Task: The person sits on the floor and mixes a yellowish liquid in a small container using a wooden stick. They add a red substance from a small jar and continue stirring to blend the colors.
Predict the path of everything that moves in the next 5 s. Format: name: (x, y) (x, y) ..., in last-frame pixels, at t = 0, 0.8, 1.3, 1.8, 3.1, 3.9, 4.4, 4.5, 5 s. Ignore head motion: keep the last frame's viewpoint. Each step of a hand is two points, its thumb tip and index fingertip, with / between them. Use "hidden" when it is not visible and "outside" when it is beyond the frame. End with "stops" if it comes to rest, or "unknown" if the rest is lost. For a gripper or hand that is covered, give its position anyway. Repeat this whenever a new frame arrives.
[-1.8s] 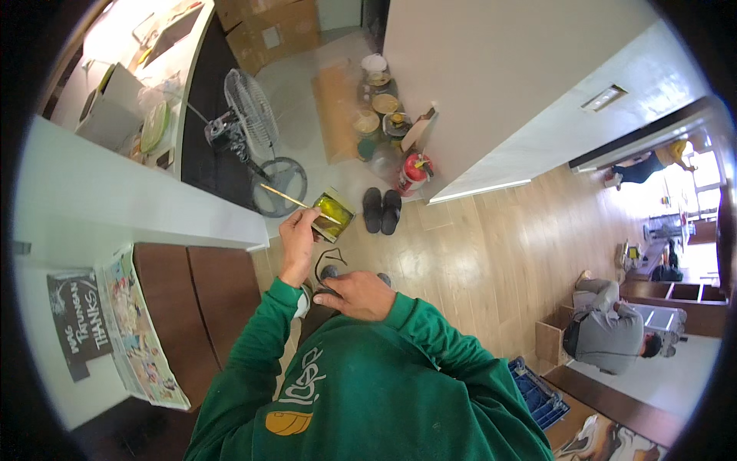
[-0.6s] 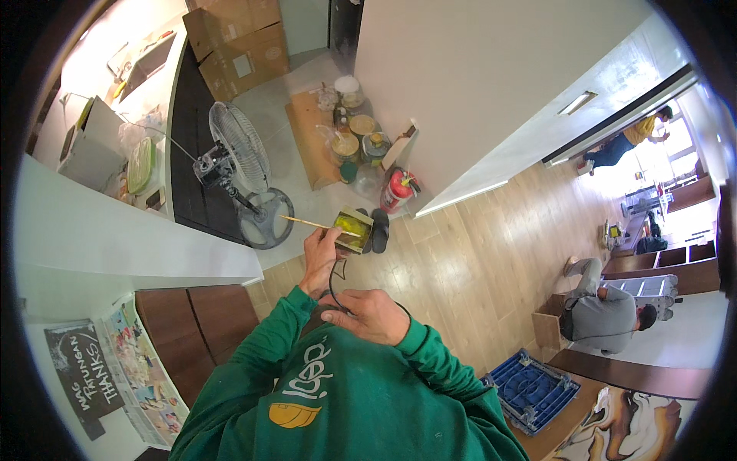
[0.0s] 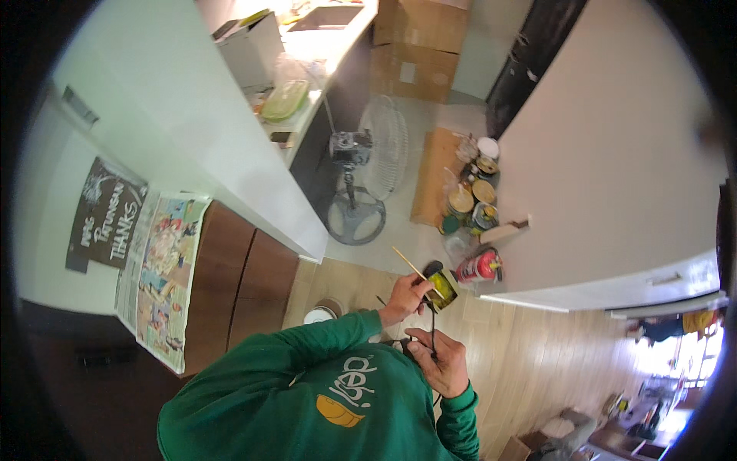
small metal paint tray: (439, 290) (408, 260) (467, 257) (605, 381) (657, 382) (658, 399) (654, 408) stops
thin wooden paintbrush: (417, 271) (386, 244) (456, 235) (615, 363) (664, 371) (664, 395) (657, 410) stops
white charger with black cable: (428, 346) (441, 314) (511, 385) hidden hidden hidden hidden hidden hidden
left hand: (432, 281)/(432, 287) (401, 253)/(404, 258) (466, 244)/(461, 248) (613, 370)/(607, 371) (662, 377)/(659, 378) (662, 397)/(660, 398) (656, 409)/(654, 408) stops
right hand: (410, 345)/(413, 336) (422, 329)/(430, 318) (506, 384)/(515, 373) (526, 381)/(523, 375) (648, 348)/(643, 345) (670, 355)/(666, 355) (685, 384)/(680, 394) (693, 366)/(690, 378) (669, 377)/(667, 375)

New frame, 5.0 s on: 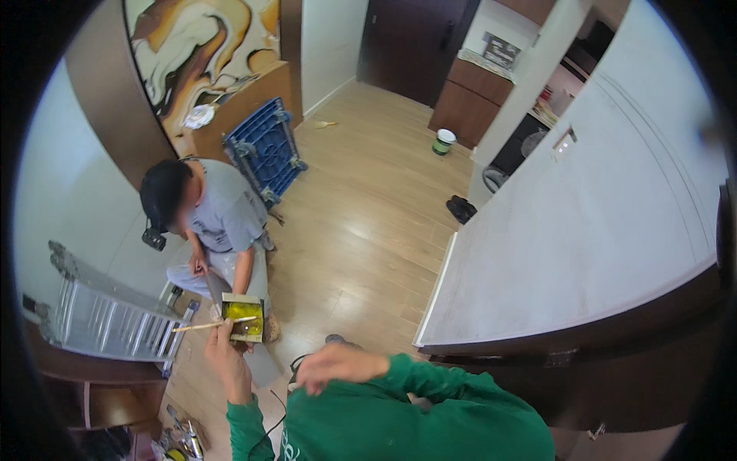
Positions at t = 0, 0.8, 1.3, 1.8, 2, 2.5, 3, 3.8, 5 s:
small metal paint tray: (243, 318) (218, 319) (179, 358) (195, 388) (200, 407) (216, 458) outside hidden hidden
thin wooden paintbrush: (214, 324) (192, 328) (158, 375) (190, 413) (203, 433) outside outside hidden hidden
white charger with black cable: hidden outside (263, 427) (285, 315) (257, 322) (217, 382) (178, 427) (153, 458) hidden
left hand: (224, 320)/(231, 320) (200, 326)/(206, 328) (167, 363)/(171, 362) (190, 401)/(197, 398) (200, 420)/(205, 415) outside outside unknown
right hand: (307, 373)/(306, 386) outside (269, 450)/(255, 443) (271, 314)/(273, 319) (249, 329)/(249, 330) (200, 385)/(215, 388) (218, 376)/(226, 371) outside unknown

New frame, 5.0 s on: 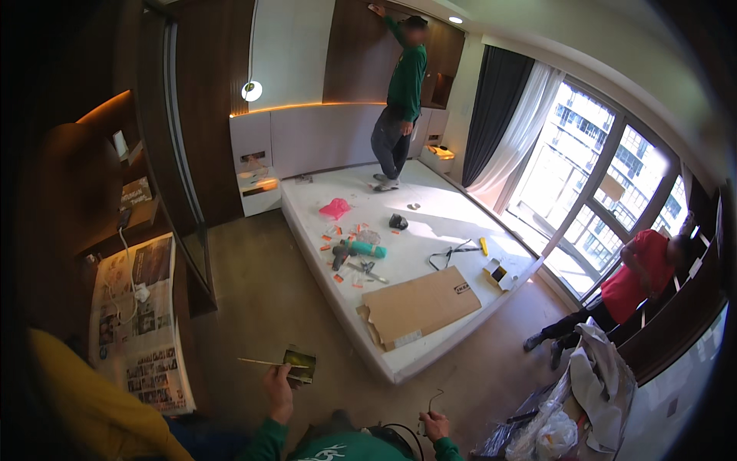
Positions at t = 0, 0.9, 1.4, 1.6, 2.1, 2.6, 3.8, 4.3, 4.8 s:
small metal paint tray: (299, 365) (234, 302) (347, 295) (387, 309) (485, 307) (544, 288) (557, 254) (558, 258) (558, 300)
thin wooden paintbrush: (272, 363) (211, 308) (325, 289) (364, 302) (473, 300) (536, 279) (556, 245) (556, 249) (554, 291)
white charger with black cable: (426, 424) (387, 399) (353, 373) (396, 369) (488, 333) (537, 308) (555, 259) (557, 258) (556, 296)
left hand: (285, 363)/(291, 364) (224, 308)/(231, 309) (335, 290)/(341, 293) (376, 303)/(381, 308) (479, 299)/(479, 308) (542, 281)/(539, 288) (557, 247)/(555, 252) (558, 251)/(556, 256) (557, 293)/(554, 295)
right hand: (422, 414)/(423, 417) (301, 387)/(300, 383) (346, 381)/(342, 376) (387, 369)/(386, 366) (487, 330)/(480, 332) (535, 305)/(530, 307) (600, 363)/(593, 374) (596, 360)/(592, 373) (576, 376)/(579, 384)

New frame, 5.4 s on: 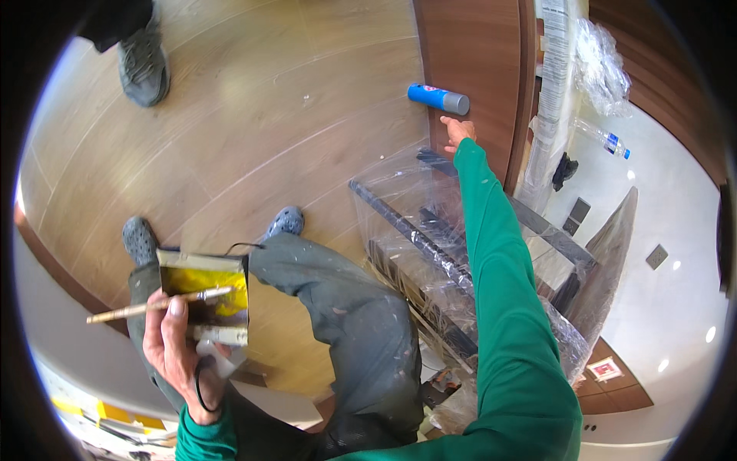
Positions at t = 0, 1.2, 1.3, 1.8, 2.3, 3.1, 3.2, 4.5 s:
small metal paint tray: (204, 296) (135, 298) (129, 302) (122, 305) (152, 242) hidden hidden (524, 439)
thin wooden paintbrush: (159, 304) (98, 313) (92, 317) (84, 297) (112, 235) hidden hidden (537, 436)
white charger with black cable: (219, 360) (160, 345) (155, 346) (151, 369) (150, 323) hidden hidden (513, 428)
blue spray can: (432, 97) (397, 107) (396, 111) (396, 111) (385, 115) outside outside outside
gray spray can cap: (457, 104) (368, 132) (357, 144) (381, 147) (347, 140) outside outside outside
left hand: (179, 311)/(172, 287) (108, 313)/(112, 296) (103, 314)/(107, 296) (81, 308)/(74, 280) (127, 269)/(117, 225) unknown
right hand: (440, 117)/(459, 123) (369, 123)/(375, 129) (361, 131)/(364, 136) (389, 129)/(391, 133) (363, 109)/(352, 120) outside outside outside

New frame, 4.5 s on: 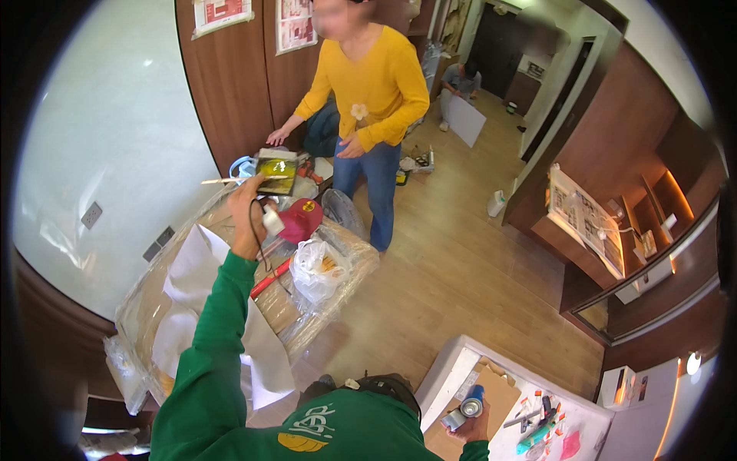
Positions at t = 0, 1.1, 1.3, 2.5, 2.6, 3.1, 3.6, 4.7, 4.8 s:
small metal paint tray: (275, 173) (303, 123) (325, 119) (290, 127) (299, 137) (444, 132) (452, 116) (429, 119) (424, 123)
thin wooden paintbrush: (240, 180) (271, 134) (295, 125) (268, 123) (281, 127) (430, 124) (443, 112) (429, 120) (424, 125)
white charger with black cable: (272, 221) (307, 164) (323, 158) (395, 150) (395, 150) hidden hidden hidden hidden
blue spray can: (473, 401) (465, 190) (465, 204) (498, 240) (497, 232) (502, 181) (490, 141) (427, 132) (422, 138)
gray spray can cap: (454, 421) (456, 226) (461, 242) (494, 266) (495, 258) (503, 201) (496, 154) (437, 132) (431, 138)
left hand: (259, 175)/(267, 180) (287, 125)/(291, 128) (312, 119)/(314, 126) (282, 122)/(282, 131) (292, 129)/(293, 139) (436, 127)/(437, 131) (447, 113)/(449, 117) (429, 119)/(429, 121) (424, 124)/(424, 125)
right hand: (487, 397)/(463, 406) (470, 192)/(451, 209) (473, 205)/(455, 222) (504, 240)/(493, 254) (504, 230)/(493, 245) (508, 180)/(501, 191) (493, 139)/(490, 148) (425, 129)/(431, 134) (419, 135)/(425, 140)

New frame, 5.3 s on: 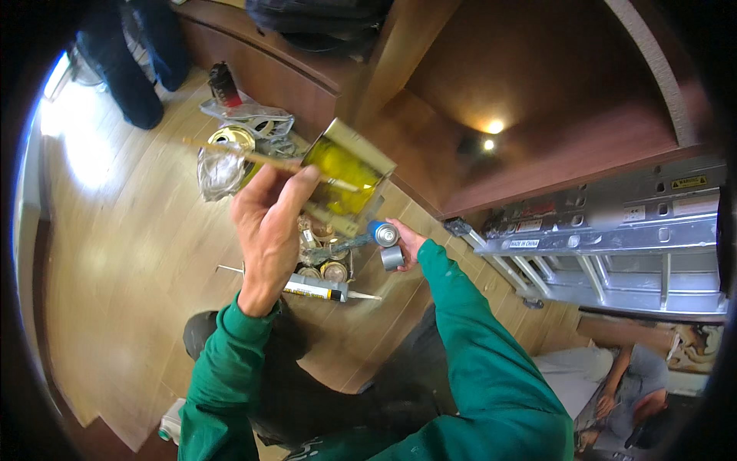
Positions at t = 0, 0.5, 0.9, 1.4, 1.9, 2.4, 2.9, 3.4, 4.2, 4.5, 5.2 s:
small metal paint tray: (343, 176) (279, 215) (296, 254) (343, 223) (334, 200) (341, 198) (337, 195) (347, 191) (389, 241) stops
thin wooden paintbrush: (272, 163) (217, 226) (243, 268) (292, 226) (281, 204) (285, 197) (277, 196) (283, 194) (349, 209) stops
blue spray can: (383, 234) (382, 220) (377, 222) (378, 222) (502, 203) (485, 292) (465, 297) (538, 277) (449, 299) stops
gray spray can cap: (391, 258) (396, 244) (413, 232) (415, 237) (420, 245) (420, 245) (420, 245) (420, 245) hidden hidden hidden
left hand: (304, 171)/(310, 172) (239, 220)/(250, 214) (254, 262)/(258, 253) (311, 227)/(314, 223) (309, 202)/(311, 199) (313, 196)/(319, 193) (309, 195)/(313, 196) (317, 193)/(320, 199) (373, 235)/(366, 237) stops
right hand: (388, 217)/(380, 246) (391, 203)/(382, 234) (402, 224)/(401, 221) (374, 236)/(385, 206) (501, 215)/(509, 173) (519, 258)/(459, 225) (484, 251)/(438, 227) (572, 223)/(541, 191) (428, 290)/(428, 247) stops

